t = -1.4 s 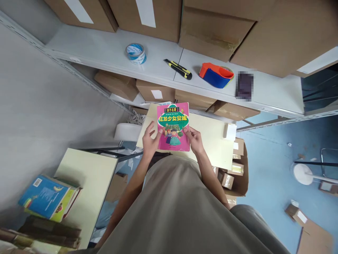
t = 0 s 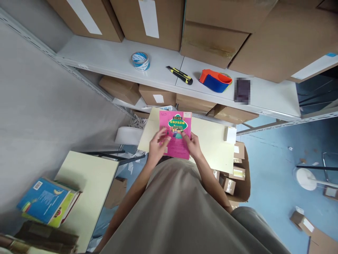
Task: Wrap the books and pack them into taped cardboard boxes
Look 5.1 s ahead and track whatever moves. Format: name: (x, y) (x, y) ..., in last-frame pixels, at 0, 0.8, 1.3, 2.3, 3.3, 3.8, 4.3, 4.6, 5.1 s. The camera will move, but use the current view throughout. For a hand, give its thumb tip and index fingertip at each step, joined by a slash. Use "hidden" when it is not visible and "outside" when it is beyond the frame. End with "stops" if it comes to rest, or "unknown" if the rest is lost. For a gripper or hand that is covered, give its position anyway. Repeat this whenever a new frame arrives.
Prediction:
pink children's book: (175, 133) (174, 128) (174, 133) (172, 133) (163, 132) (159, 118) stops
left hand: (171, 137)/(169, 130) (180, 143)/(177, 135) (162, 139)/(162, 134) (158, 139)/(158, 133) (153, 137)/(153, 132) unknown
right hand: (183, 133)/(180, 134) (174, 137)/(173, 134) (186, 136)/(183, 137) (189, 128)/(183, 129) (170, 135)/(170, 134) (165, 120)/(164, 121) (181, 137)/(184, 138) (179, 138)/(180, 139) (177, 135)/(180, 139)

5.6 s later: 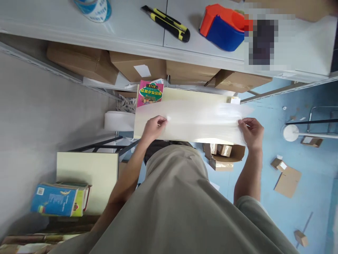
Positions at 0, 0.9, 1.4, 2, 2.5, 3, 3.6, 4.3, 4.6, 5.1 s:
pink children's book: (150, 95) (150, 95) (150, 95) (150, 98) (164, 95) (205, 119) (205, 124) (204, 124) stops
white foam wrap sheet: (193, 122) (183, 125) (179, 124) (184, 124) (184, 124) (184, 124) (184, 124) (189, 126) stops
left hand: (167, 122)/(166, 122) (161, 132)/(154, 122) (156, 132)/(153, 125) (141, 103)/(140, 102) (148, 96)/(151, 95) (196, 123)/(194, 123) (197, 127)/(196, 129) stops
right hand: (239, 121)/(241, 122) (195, 122)/(194, 120) (171, 124)/(171, 124) (158, 115)/(159, 116) (158, 117)/(159, 117) (211, 129)/(209, 128) (216, 131)/(214, 131) (224, 128)/(222, 129) (222, 127)/(221, 129) (210, 128)/(208, 125)

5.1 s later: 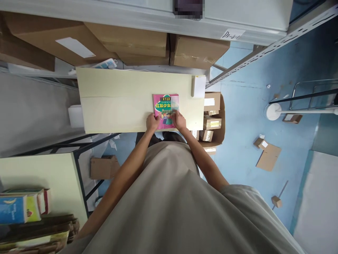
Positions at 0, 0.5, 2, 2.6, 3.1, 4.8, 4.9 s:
pink children's book: (166, 111) (166, 109) (161, 109) (144, 114) (145, 112) (72, 103) (63, 100)
white foam wrap sheet: (148, 114) (152, 113) (162, 112) (143, 113) (144, 112) (72, 104) (64, 101)
left hand: (160, 117)/(157, 117) (170, 116)/(156, 111) (158, 127)/(158, 119) (132, 124)/(132, 123) (131, 122)/(130, 117) unknown
right hand: (174, 115)/(173, 112) (175, 119)/(172, 111) (156, 95)/(163, 96) (132, 100)/(129, 96) (156, 117)/(158, 110) (69, 109)/(73, 104) (60, 106)/(64, 102)

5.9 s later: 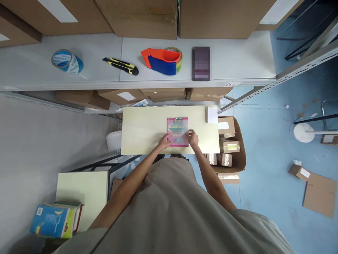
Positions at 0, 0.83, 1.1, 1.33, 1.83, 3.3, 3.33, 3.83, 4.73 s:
yellow and black utility knife: (121, 66) (113, 61) (118, 64) (152, 108) (178, 136) (169, 134) (169, 134) (168, 151) (114, 71)
left hand: (171, 142)/(172, 137) (121, 103)/(123, 95) (140, 119)/(141, 115) (156, 135)/(157, 134) unknown
right hand: (188, 134)/(188, 132) (117, 72)/(118, 59) (124, 74)/(123, 65) (152, 115)/(154, 105) (175, 140)/(179, 134) (169, 138)/(168, 131) (169, 139)/(168, 131) (169, 158)/(165, 147) (116, 81)/(116, 70)

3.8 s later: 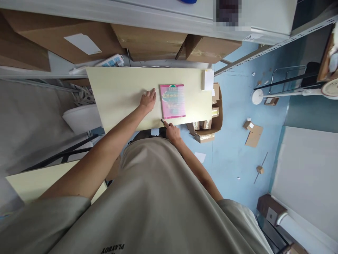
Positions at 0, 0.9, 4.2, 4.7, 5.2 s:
pink children's book: (173, 101) (173, 101) (114, 92) stops
white foam wrap sheet: (173, 102) (173, 102) (113, 92) stops
yellow and black utility knife: (165, 124) outside outside stops
left hand: (158, 108)/(158, 93) (75, 50)/(74, 23) (99, 100)/(98, 93) (93, 129)/(92, 123) (82, 206)/(93, 188)
right hand: (169, 130)/(162, 120) outside (119, 95)/(123, 88) (114, 117)/(116, 113) (104, 177)/(107, 170)

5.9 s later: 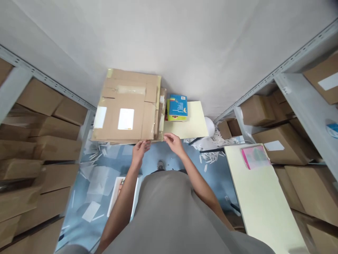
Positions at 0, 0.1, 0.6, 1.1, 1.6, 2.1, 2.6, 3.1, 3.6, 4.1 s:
cardboard box with white labels: (127, 106) (127, 107) (121, 106) (176, 99) (251, 166) (300, 211) (297, 217) (301, 219) (298, 219) (301, 220)
left hand: (147, 140)/(147, 141) (137, 141)/(137, 143) (116, 126)/(114, 126) (153, 124)/(153, 121) (235, 155)/(232, 149) unknown
right hand: (164, 136)/(163, 136) (155, 135)/(155, 134) (145, 129)/(146, 127) (218, 136)/(225, 131) (290, 218)/(295, 215) outside outside/(321, 248) outside/(318, 245) outside/(318, 246) outside/(329, 252)

